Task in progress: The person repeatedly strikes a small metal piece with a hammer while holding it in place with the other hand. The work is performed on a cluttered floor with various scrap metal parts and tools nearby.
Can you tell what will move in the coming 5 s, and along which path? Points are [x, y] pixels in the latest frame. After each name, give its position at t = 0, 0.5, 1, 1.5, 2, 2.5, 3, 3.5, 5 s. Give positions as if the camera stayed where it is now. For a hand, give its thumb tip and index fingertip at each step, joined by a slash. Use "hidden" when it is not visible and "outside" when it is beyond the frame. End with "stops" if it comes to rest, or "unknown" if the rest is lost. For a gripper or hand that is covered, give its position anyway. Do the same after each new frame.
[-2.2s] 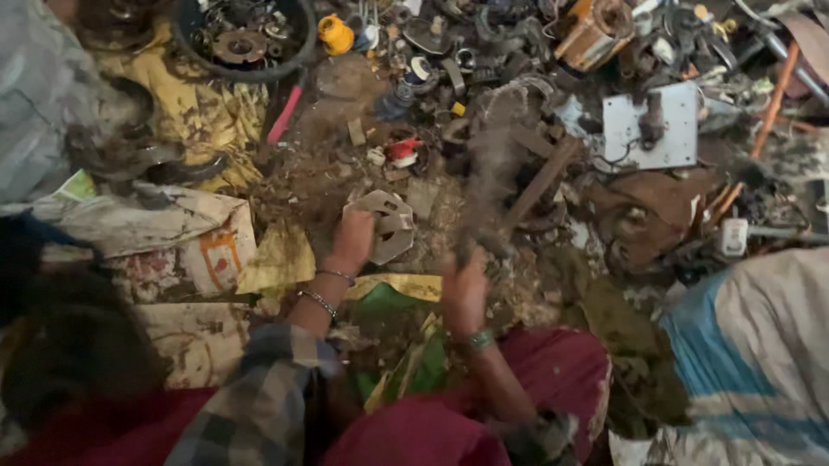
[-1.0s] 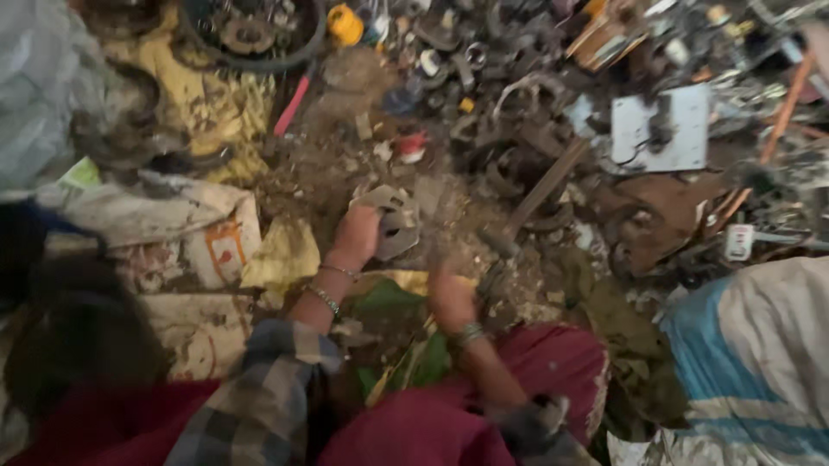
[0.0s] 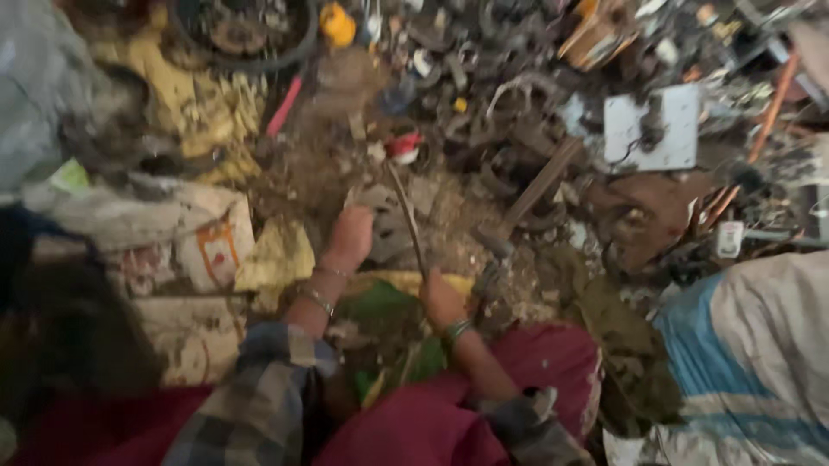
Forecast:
curved machete blade: [411, 223] [421, 224] [421, 225] [406, 218] [415, 215] [414, 216] [416, 219] [424, 214] [448, 185]
small curved metal piece: [386, 223] [387, 213] [385, 215] [382, 220] [391, 224] [391, 225] [393, 226] [400, 225] [396, 207]
left hand: [372, 226]/[371, 228] [371, 212]/[372, 218] [368, 219]/[369, 221] [368, 223]/[367, 227] [378, 225]/[378, 228] [378, 219]/[374, 224] [376, 220]/[376, 222] [382, 220]/[380, 223] [382, 210]/[382, 209]
right hand: [419, 280]/[430, 279] [429, 278]/[433, 271] [424, 279]/[433, 271] [427, 282]/[433, 266] [424, 274]/[436, 270] [431, 278]/[446, 257] [431, 276]/[441, 261] [429, 266]/[437, 259] [443, 243]/[467, 229]

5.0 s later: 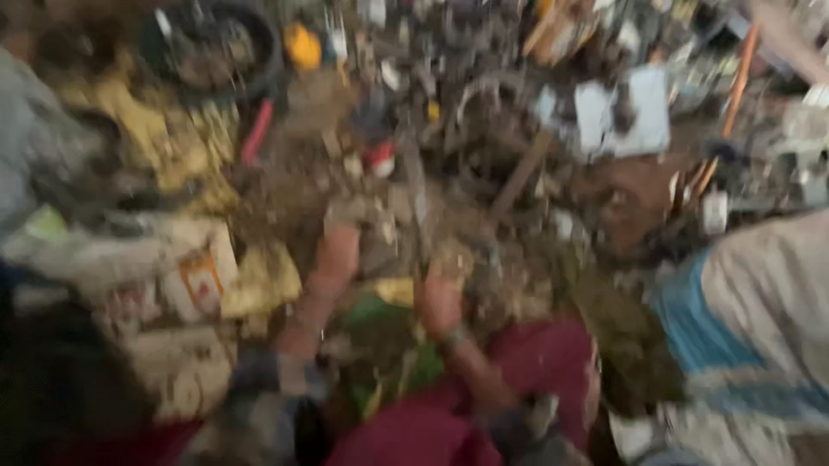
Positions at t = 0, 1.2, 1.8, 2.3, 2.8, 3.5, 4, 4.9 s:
curved machete blade: [418, 207] [443, 203] [406, 230] [395, 237] [423, 225] [495, 206] [486, 192] [407, 239]
small curved metal piece: [373, 232] [378, 242] [382, 246] [377, 255] [383, 240] [384, 243] [385, 241] [372, 238]
left hand: [358, 236]/[359, 235] [361, 246]/[361, 248] [361, 239]/[359, 245] [360, 244]/[367, 236] [361, 231]/[362, 233] [363, 250]/[362, 254] [364, 252]/[364, 255] [351, 240]/[351, 243]
right hand: [420, 265]/[442, 249] [422, 275]/[440, 264] [419, 284]/[432, 270] [416, 289]/[429, 265] [424, 281]/[439, 260] [435, 267]/[447, 258] [439, 264]/[451, 253] [419, 295]/[429, 292]

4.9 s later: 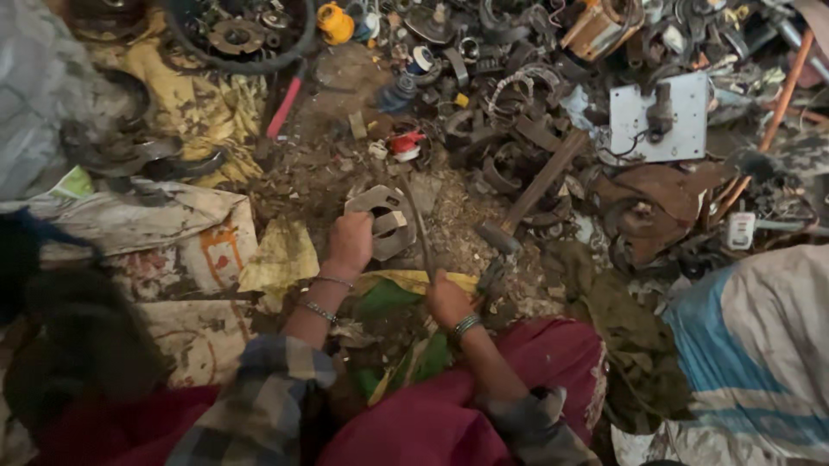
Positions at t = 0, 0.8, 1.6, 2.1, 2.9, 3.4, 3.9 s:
curved machete blade: [420, 228] [410, 229] [603, 240] [587, 221] [434, 208] [452, 201] [434, 206]
right hand: [428, 284]/[438, 282] [416, 284]/[422, 275] [460, 260]/[476, 250] [456, 259]/[471, 245] [428, 277]/[441, 264] [434, 268]/[450, 255] [436, 278]/[455, 253]

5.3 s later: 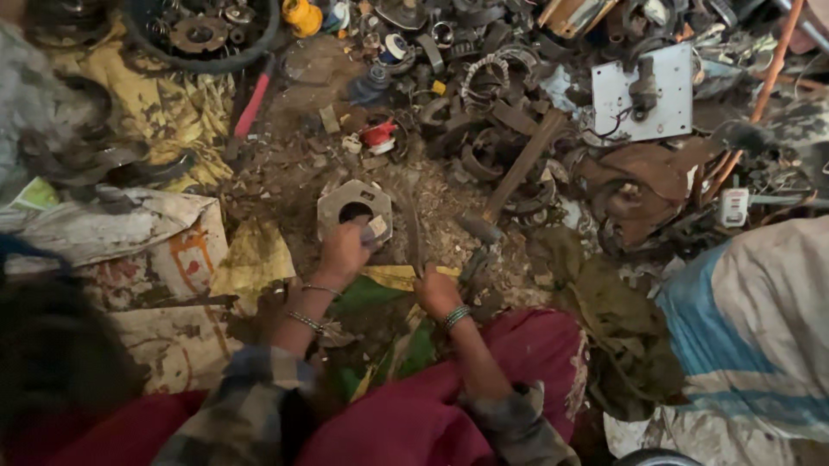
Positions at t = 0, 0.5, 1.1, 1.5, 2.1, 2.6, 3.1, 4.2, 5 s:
curved machete blade: [414, 233] [417, 237] [414, 239] [413, 243] [415, 209] [399, 227] [628, 222] [559, 199] [444, 210]
small curved metal piece: [373, 229] [357, 200] [365, 210] [368, 208] [375, 213] [374, 214] [379, 221] [382, 226] [384, 228]
left hand: [378, 243]/[369, 218] [351, 193]/[353, 193] [357, 203]/[356, 201] [362, 204]/[350, 211] [366, 203]/[358, 221] [367, 203]/[351, 239] [372, 212]/[357, 227] [372, 211]/[360, 249] [371, 212]/[362, 240]
right hand: [416, 282]/[429, 276] [417, 282]/[429, 274] [415, 277]/[423, 275] [412, 279]/[410, 276] [415, 297]/[432, 258] [411, 307]/[422, 266] [463, 302]/[479, 285] [474, 284]/[492, 272] [427, 292]/[438, 281]

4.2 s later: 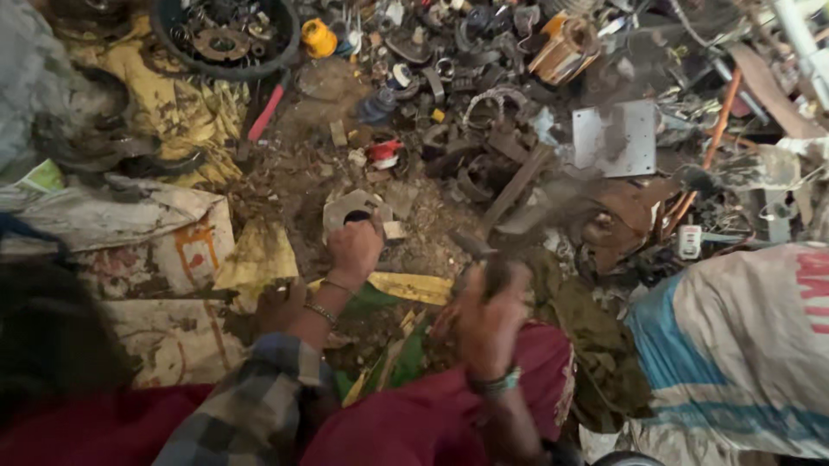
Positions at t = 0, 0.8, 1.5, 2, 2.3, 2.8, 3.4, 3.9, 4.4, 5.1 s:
curved machete blade: [557, 207] [448, 216] [423, 256] [412, 245] [519, 188] [467, 195] [515, 185] [450, 198] [440, 226] [518, 189]
left hand: [379, 215]/[364, 251] [377, 217]/[366, 244] [371, 216]/[357, 254] [375, 231]/[371, 241] [376, 215]/[359, 247] [386, 229]/[374, 242] [388, 226]/[366, 252] [374, 235]/[365, 252] [368, 231]/[359, 247] [383, 227]/[362, 256]
right hand: [478, 281]/[493, 272] [429, 293]/[439, 283] [412, 308]/[424, 289] [413, 302]/[417, 288] [462, 286]/[471, 275] [447, 286]/[468, 270] [464, 275]/[479, 263] [436, 292]/[444, 282] [425, 293]/[436, 288] [465, 281]/[481, 269]

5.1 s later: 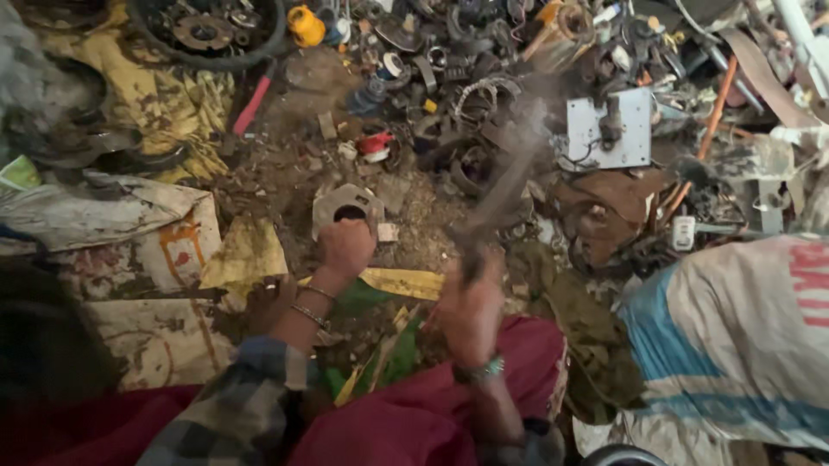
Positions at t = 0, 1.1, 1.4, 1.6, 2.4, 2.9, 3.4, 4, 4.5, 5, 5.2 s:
curved machete blade: [509, 181] [487, 174] [405, 244] [463, 202] [627, 220] [647, 187] [585, 173] [653, 189] [507, 162] [431, 206] [641, 229]
left hand: [374, 221]/[354, 250] [369, 218]/[353, 248] [363, 224]/[357, 239] [371, 214]/[354, 241] [375, 215]/[360, 244] [375, 222]/[358, 248] [378, 222]/[358, 252] [376, 223]/[359, 245] [370, 223]/[350, 251] [356, 218]/[348, 234] [366, 206]/[350, 239]
right hand: [458, 275]/[474, 263] [448, 279]/[466, 264] [404, 289]/[417, 275] [437, 287]/[449, 280] [465, 260]/[482, 252] [478, 262]/[494, 258] [483, 257]/[502, 250] [490, 253]/[502, 246] [457, 259]/[479, 243] [418, 285]/[429, 266] [488, 265]/[500, 257]

